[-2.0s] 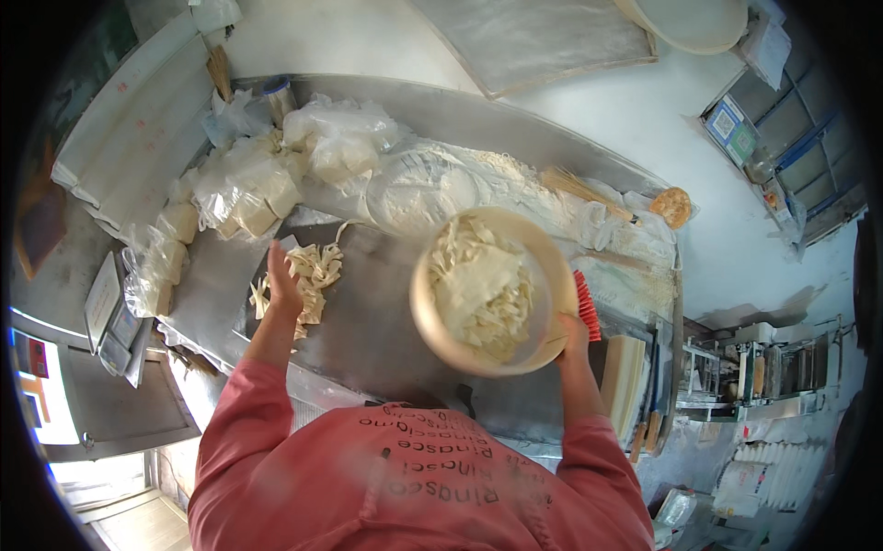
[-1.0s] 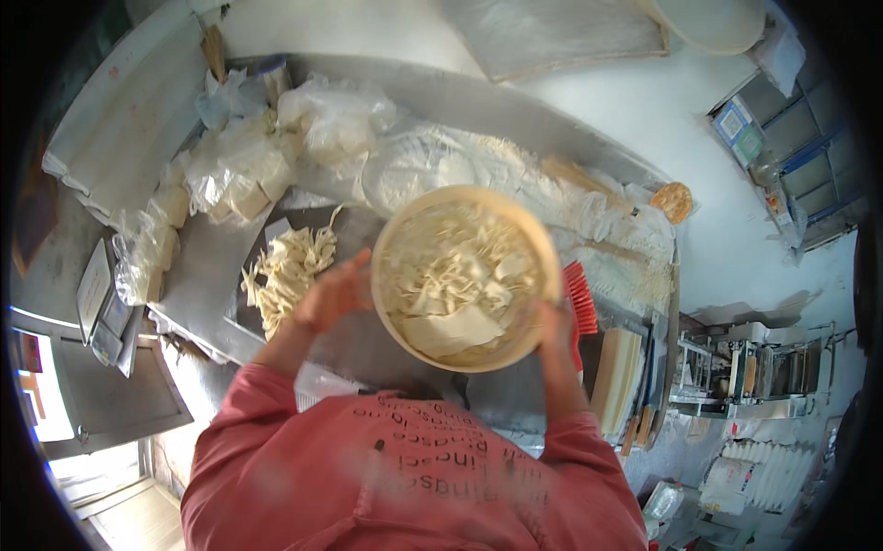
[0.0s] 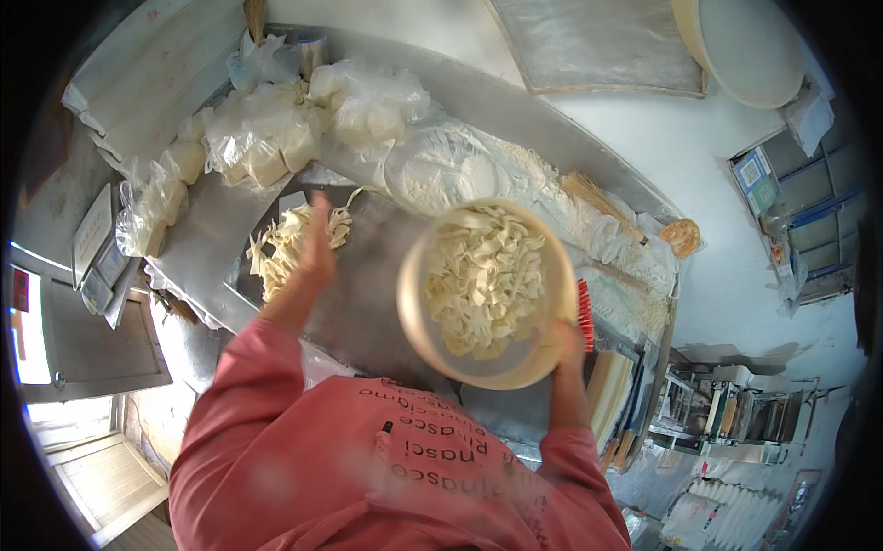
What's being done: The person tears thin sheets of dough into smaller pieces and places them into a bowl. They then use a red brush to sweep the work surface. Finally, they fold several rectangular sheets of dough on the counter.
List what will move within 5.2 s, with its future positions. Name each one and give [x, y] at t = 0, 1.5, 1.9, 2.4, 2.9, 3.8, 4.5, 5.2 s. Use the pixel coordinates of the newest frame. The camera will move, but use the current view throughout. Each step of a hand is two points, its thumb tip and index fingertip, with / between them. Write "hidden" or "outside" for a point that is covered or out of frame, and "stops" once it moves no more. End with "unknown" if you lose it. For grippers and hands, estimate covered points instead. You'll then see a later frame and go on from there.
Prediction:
round wooden sieve: [487, 293] [456, 271] [478, 287] [489, 270] [463, 264] [511, 289] [503, 305] [425, 451]
batch of dough scraps: [483, 280] [482, 287] [482, 279] [498, 290] [495, 267] [506, 294] [489, 302] [406, 456]
left hand: [313, 199]/[338, 205] [366, 218]/[366, 210] [342, 211]/[348, 212] [314, 214]/[340, 208] [386, 235]/[399, 230] [315, 207]/[337, 204] [334, 196]/[355, 198] [317, 373]/[321, 383]
right hand: [550, 316]/[546, 314] [534, 299]/[526, 294] [539, 308]/[534, 298] [546, 307]/[537, 296] [527, 303]/[529, 288] [562, 322]/[556, 315] [551, 361]/[544, 352] [467, 511]/[466, 495]

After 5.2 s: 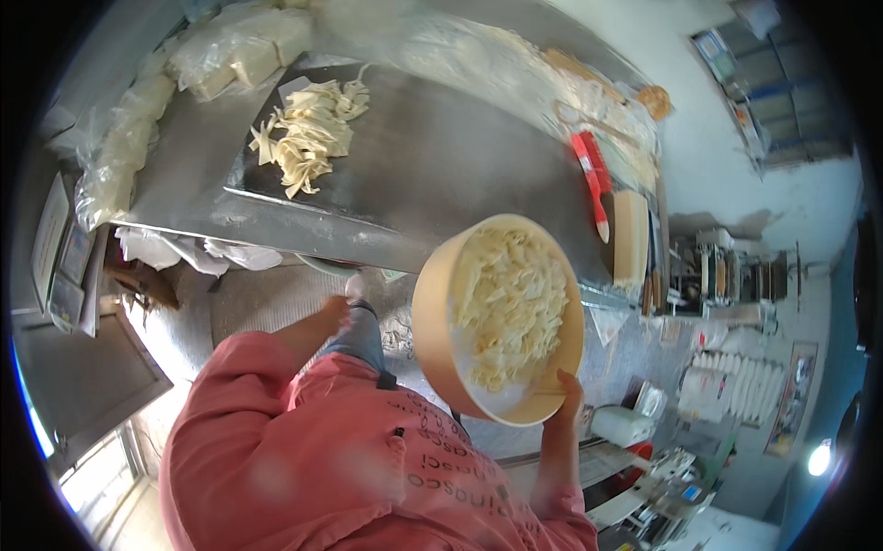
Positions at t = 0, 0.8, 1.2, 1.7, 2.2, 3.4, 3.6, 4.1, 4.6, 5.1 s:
round wooden sieve: [498, 320] [376, 344] [355, 336] [509, 376] [505, 175] [497, 164] stops
batch of dough scraps: [508, 306] [353, 320] [334, 266] [334, 266] hidden hidden hidden hidden hidden hidden
pile of dough strips and scraps: [312, 129] [312, 129] [312, 129] [312, 129] [312, 129] [504, 149] [489, 161] stops
red hand brush: [593, 176] [593, 176] [593, 176] [593, 176] [593, 176] [593, 176] [593, 176] [593, 176] [597, 174] [597, 194]
translucent plastic dough scraper: [294, 88] [294, 88] [294, 88] [294, 88] [294, 88] [294, 88] [294, 88] [294, 88] [320, 98] [296, 138]
single thin dough strip: [363, 69] [363, 69] [363, 69] [363, 69] [363, 69] [363, 69] [363, 69] [376, 83] hidden hidden
small clump of dough scraps: hidden hidden hidden hidden hidden [341, 120] [345, 137] [361, 135] hidden hidden
left hand: [340, 289]/[347, 299] [313, 320]/[316, 323] [286, 295]/[297, 302] [345, 274]/[340, 254] [312, 191]/[290, 129] [448, 144]/[448, 107] [365, 157]/[345, 118] [376, 163]/[383, 145] [308, 120]/[325, 86] [292, 158]/[280, 131]
right hand: [562, 368]/[551, 356] [441, 337]/[424, 351] [419, 304]/[412, 326] [552, 352]/[532, 355] [554, 205]/[569, 204] [515, 161]/[517, 152] [484, 120]/[483, 112] [389, 88]/[388, 83] [594, 201]/[597, 191] [584, 223]/[596, 227]

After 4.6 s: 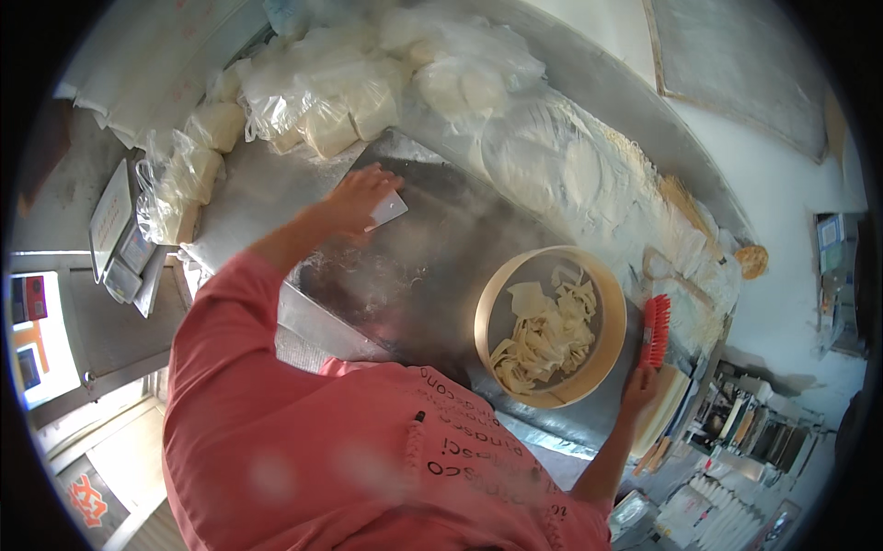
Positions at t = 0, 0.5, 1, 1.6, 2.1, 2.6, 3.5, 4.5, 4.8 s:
round wooden sieve: [550, 326] [550, 326] [550, 326] [559, 300] [290, 222] [240, 248] [593, 232] [499, 252] [500, 255]
pile of dough strips and scraps: [544, 335] [544, 335] [544, 335] [578, 323] [311, 228] [247, 256] [592, 247] [532, 266] [533, 269]
red hand brush: [654, 339] [652, 340] [644, 357] [514, 419] [478, 351] [340, 324] [656, 381] stops
translucent plastic dough scraper: [385, 208] [355, 239] [311, 210] [263, 179] stops
left hand: [372, 219]/[396, 182] [351, 253]/[343, 218] [291, 198]/[278, 186] [477, 295]/[466, 298] [235, 296]/[228, 312] [231, 332]/[229, 342] [424, 179]/[425, 165] [500, 304]/[515, 282] [470, 293]/[485, 276]
right hand: [635, 371]/[643, 361] [626, 367]/[636, 373] [622, 379]/[619, 388] [541, 443]/[548, 446] [524, 359]/[533, 355] [380, 306]/[381, 297] [642, 277]/[630, 271] [561, 289]/[572, 276] [562, 291]/[570, 278]

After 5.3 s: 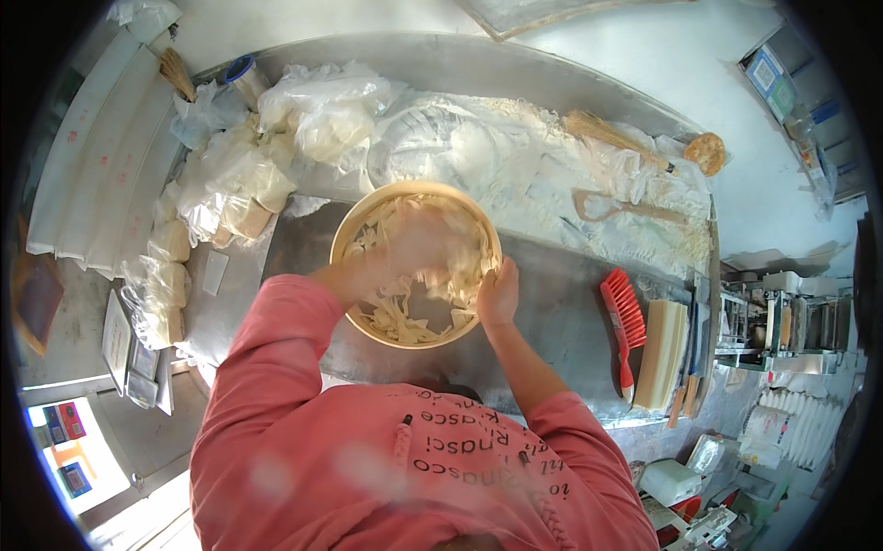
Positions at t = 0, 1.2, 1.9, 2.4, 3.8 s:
pile of dough strips and scraps: [430, 269] [414, 262] [414, 262] [412, 264] [420, 263]
left hand: [447, 258]/[449, 233] [426, 296]/[444, 266] [421, 302]/[434, 280] [405, 290]/[415, 268] [420, 286]/[434, 267]

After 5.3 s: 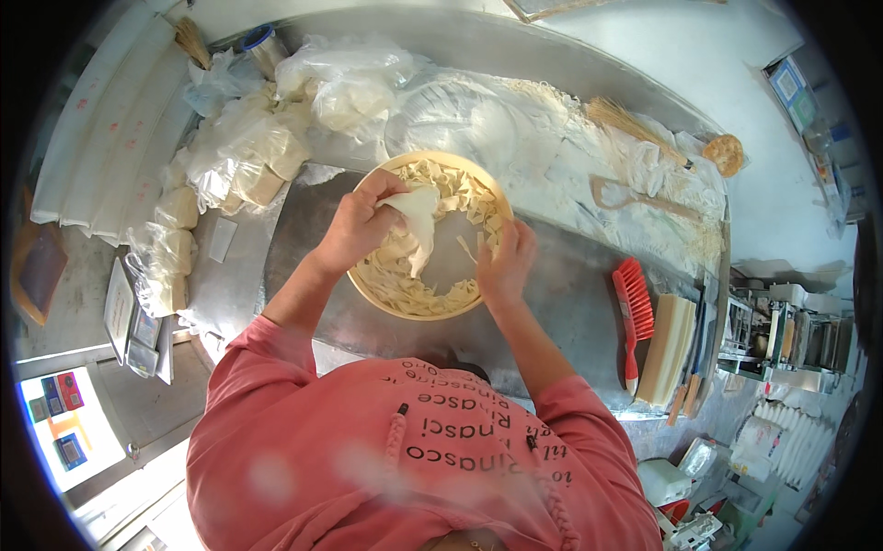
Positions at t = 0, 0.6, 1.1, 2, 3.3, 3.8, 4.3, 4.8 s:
round wooden sieve: [429, 236] [428, 234] [426, 235] [543, 229] [269, 205] [246, 228] [338, 214] [490, 227]
pile of dough strips and scraps: [429, 238] [429, 238] [429, 238] [516, 227] [271, 176] [245, 203] [353, 195] [485, 218]
red hand brush: [633, 314] [633, 314] [633, 314] [633, 314] [417, 348] [354, 290] [585, 242] [603, 271]
thin dough sheet: [413, 220] [443, 228] [439, 252] hidden hidden hidden hidden hidden
left hand: [398, 212]/[409, 196] [407, 199]/[437, 201] [348, 241]/[332, 229] [292, 186]/[306, 185] [238, 292]/[248, 274] [223, 310]/[231, 295] [288, 279]/[299, 267] [307, 229]/[330, 216]
right hand: [489, 239]/[500, 223] [449, 216]/[451, 224] [476, 234]/[479, 213] [599, 260]/[591, 256] [476, 351]/[489, 356] [408, 275]/[415, 283] [581, 282]/[594, 287] [557, 236]/[551, 235]

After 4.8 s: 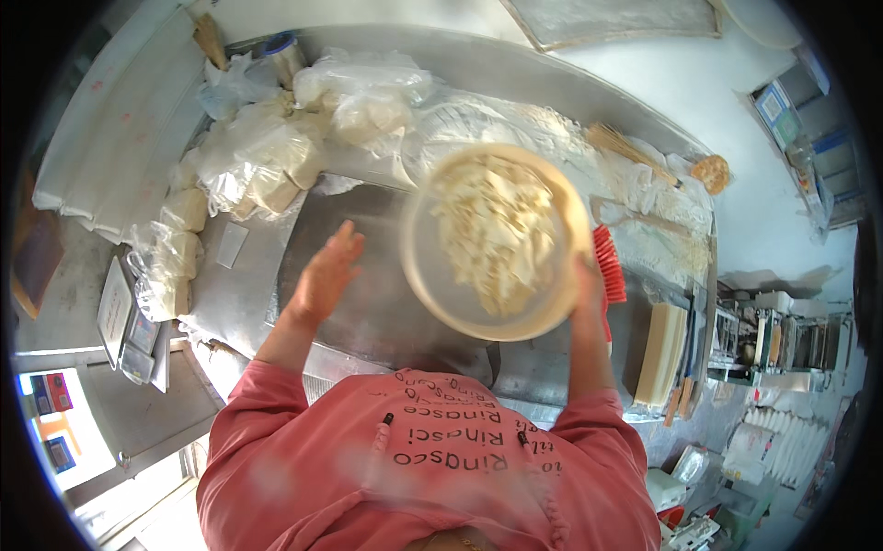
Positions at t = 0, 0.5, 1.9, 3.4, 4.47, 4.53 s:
round wooden sieve: [497, 241] [484, 227] [422, 261] stops
pile of dough strips and scraps: [495, 233] [480, 239] [430, 268] [431, 264] [431, 273] [431, 273]
thin dough sheet: hidden hidden hidden hidden [434, 246] [409, 252]
left hand: [328, 239]/[348, 228] [323, 215]/[315, 210] [416, 277]/[420, 257] [417, 274]/[426, 247] [408, 237]/[416, 236] [406, 243]/[405, 236]
right hand: [559, 248]/[553, 248] [541, 257]/[543, 247] [496, 261]/[498, 250] stops

